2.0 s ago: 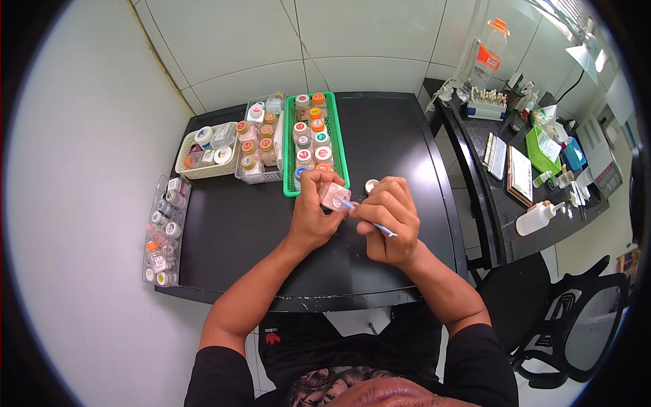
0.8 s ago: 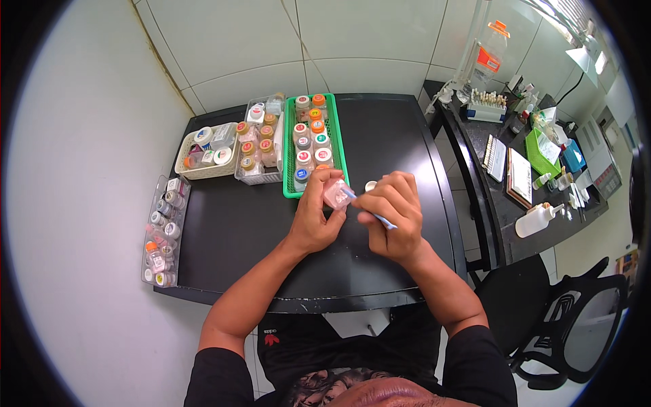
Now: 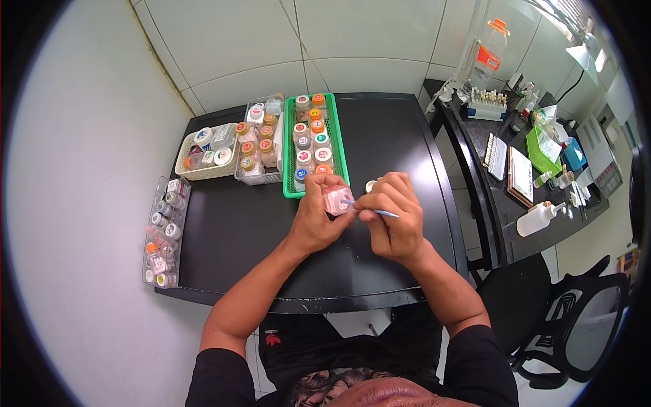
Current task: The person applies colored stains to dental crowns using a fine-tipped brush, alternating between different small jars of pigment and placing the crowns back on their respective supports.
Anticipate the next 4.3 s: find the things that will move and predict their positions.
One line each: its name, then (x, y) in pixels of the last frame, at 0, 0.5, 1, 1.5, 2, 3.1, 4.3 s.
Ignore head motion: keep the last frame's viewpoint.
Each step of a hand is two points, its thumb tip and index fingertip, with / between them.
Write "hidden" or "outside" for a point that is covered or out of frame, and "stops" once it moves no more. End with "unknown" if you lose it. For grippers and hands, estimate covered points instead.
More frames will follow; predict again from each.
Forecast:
left hand: (359, 211)/(337, 179) (349, 201)/(339, 176) (350, 202)/(345, 167) (348, 206)/(343, 168) (337, 202)/(334, 170) (357, 211)/(336, 171) (356, 212)/(332, 173)

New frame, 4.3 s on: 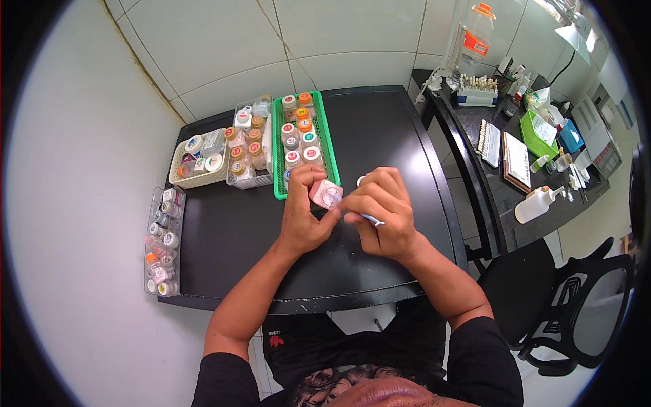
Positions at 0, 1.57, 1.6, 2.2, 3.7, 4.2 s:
left hand: (348, 209)/(321, 172) (335, 202)/(326, 170) (336, 203)/(326, 170) (336, 202)/(326, 171) (333, 200)/(314, 170) (338, 200)/(322, 172)

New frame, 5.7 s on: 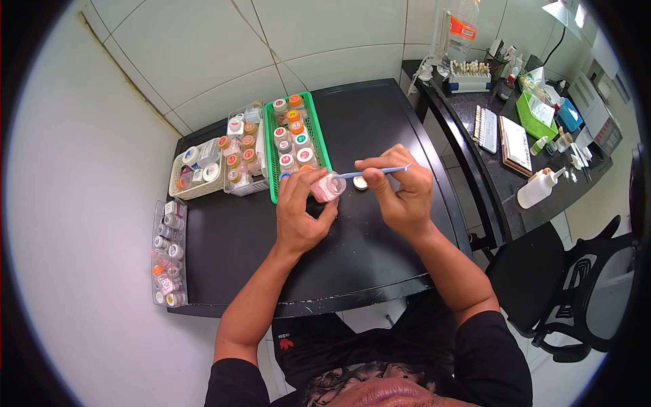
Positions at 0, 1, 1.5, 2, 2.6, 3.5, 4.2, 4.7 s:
light blue dental spatula: (372, 172) (360, 172) (373, 178) (388, 185) (383, 196) (391, 192) (391, 196) (386, 198)
clear screw-top jar of pink powder: (329, 187) (312, 179) (317, 180) (327, 185) (329, 190) (332, 197) stops
white jar cap: (360, 182) (360, 182) (367, 181) (367, 165) (348, 184) (356, 187) (354, 194) (351, 191)
left hand: (333, 197)/(325, 169) (326, 188)/(306, 162) (331, 191)/(313, 164) (335, 197)/(326, 167) (336, 201)/(331, 169) (338, 211)/(338, 174) (343, 219)/(338, 185) (343, 212)/(338, 176)
right hand: (356, 174)/(360, 170) (363, 172)/(360, 162) (366, 188)/(361, 169) (365, 177)/(361, 160) (352, 198)/(349, 177) (358, 198)/(352, 177) (355, 205)/(350, 183) (354, 204)/(347, 179)

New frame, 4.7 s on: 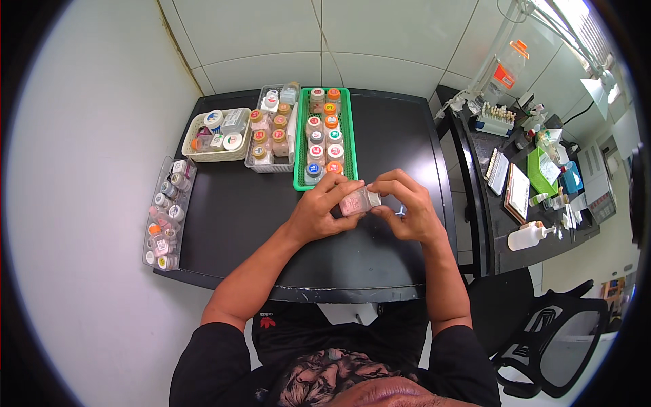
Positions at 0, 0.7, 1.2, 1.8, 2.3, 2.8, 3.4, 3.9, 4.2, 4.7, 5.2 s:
light blue dental spatula: (402, 211) (426, 174) (332, 97) (329, 102) (341, 97) (385, 90) (387, 205) (389, 208) (386, 197) (391, 208) (394, 207)
clear screw-top jar of pink powder: (356, 201) (379, 158) (305, 104) (317, 108) stops
white jar cap: (373, 196) (403, 160) (323, 95) (319, 102) (316, 108) stops
orange flip-top jar of beige powder: (330, 110) (330, 110) hidden hidden (340, 107) (360, 103) (356, 190) (356, 192) (357, 187) (352, 185) (352, 185)
left hand: (356, 212)/(363, 179) (369, 206)/(351, 176) (374, 205)/(363, 190) (374, 206)/(364, 191) (375, 205)/(364, 191) (372, 200)/(358, 184) (369, 199)/(354, 159) (368, 204)/(357, 170) (363, 199)/(357, 169) (363, 197)/(347, 169) (362, 196)/(347, 170)
right hand: (371, 208)/(373, 185) (395, 165)/(400, 145) (318, 97)/(322, 82) (322, 107)/(323, 93) (332, 106)/(339, 98) (369, 91)/(369, 85) (365, 181)/(362, 162) (366, 186)/(363, 165) (371, 193)/(370, 173) (363, 193)/(373, 187) (360, 194)/(374, 185)

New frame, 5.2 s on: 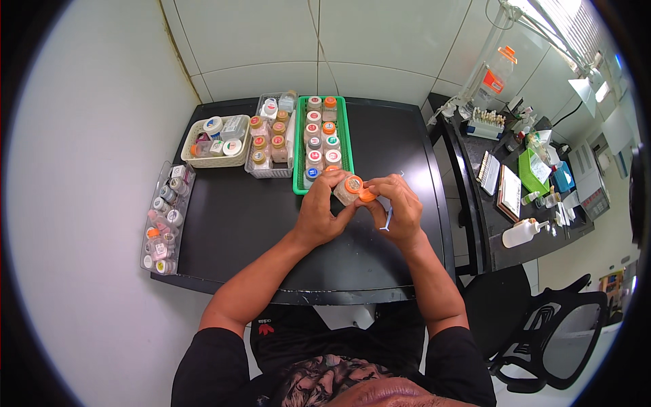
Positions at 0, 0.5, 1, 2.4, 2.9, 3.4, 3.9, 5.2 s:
light blue dental spatula: (391, 209) (389, 216) (392, 212) (389, 206) (401, 138) (344, 107) (341, 93) (388, 211)
orange flip-top jar of beige powder: (349, 189) (347, 188) (348, 188) (354, 193) (368, 123) (331, 116) stops
orange flip-top jar of pink powder: (330, 106) (330, 106) (330, 106) (330, 106) (330, 106) (333, 103) (336, 101) (365, 191)
left hand: (359, 200)/(344, 174) (355, 198)/(341, 167) (351, 194)/(338, 169) (357, 205)/(357, 170) (364, 201)/(352, 184) (370, 202)/(355, 195) (373, 203)/(358, 196) (374, 208)/(362, 171)
right hand: (358, 196)/(372, 188) (358, 199)/(365, 191) (361, 196)/(369, 190) (370, 195)/(360, 173) (382, 128)/(383, 109) (337, 107)/(331, 98) (345, 96)/(332, 87) (368, 188)/(363, 167)

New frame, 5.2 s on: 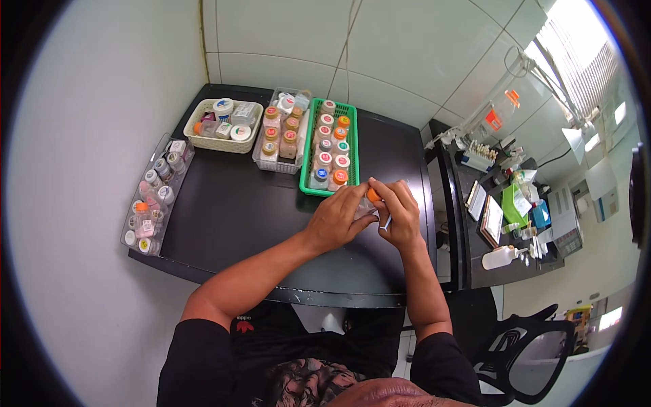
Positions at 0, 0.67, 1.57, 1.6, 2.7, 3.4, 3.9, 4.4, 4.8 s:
light blue dental spatula: (389, 221) (419, 199) (428, 198) (428, 200) (419, 212) (395, 196) (393, 200) (395, 196) (398, 194)
orange flip-top jar of pink powder: (369, 199) (348, 197) (341, 187) (340, 188) (350, 193) (359, 197) stops
left hand: (373, 217)/(368, 180) (352, 203)/(357, 172) (356, 204)/(336, 173) (356, 204)/(336, 173) (360, 210)/(350, 175) (363, 218)/(360, 176) (363, 218)/(363, 177) (363, 213)/(356, 177) (363, 212)/(359, 178)
right hand: (372, 197)/(372, 176) (411, 193)/(414, 177) (430, 198)/(416, 179) (432, 201)/(416, 182) (407, 205)/(399, 193) (395, 189)/(388, 192) (393, 190)/(386, 194) (400, 189)/(388, 191) (399, 188)/(387, 188)

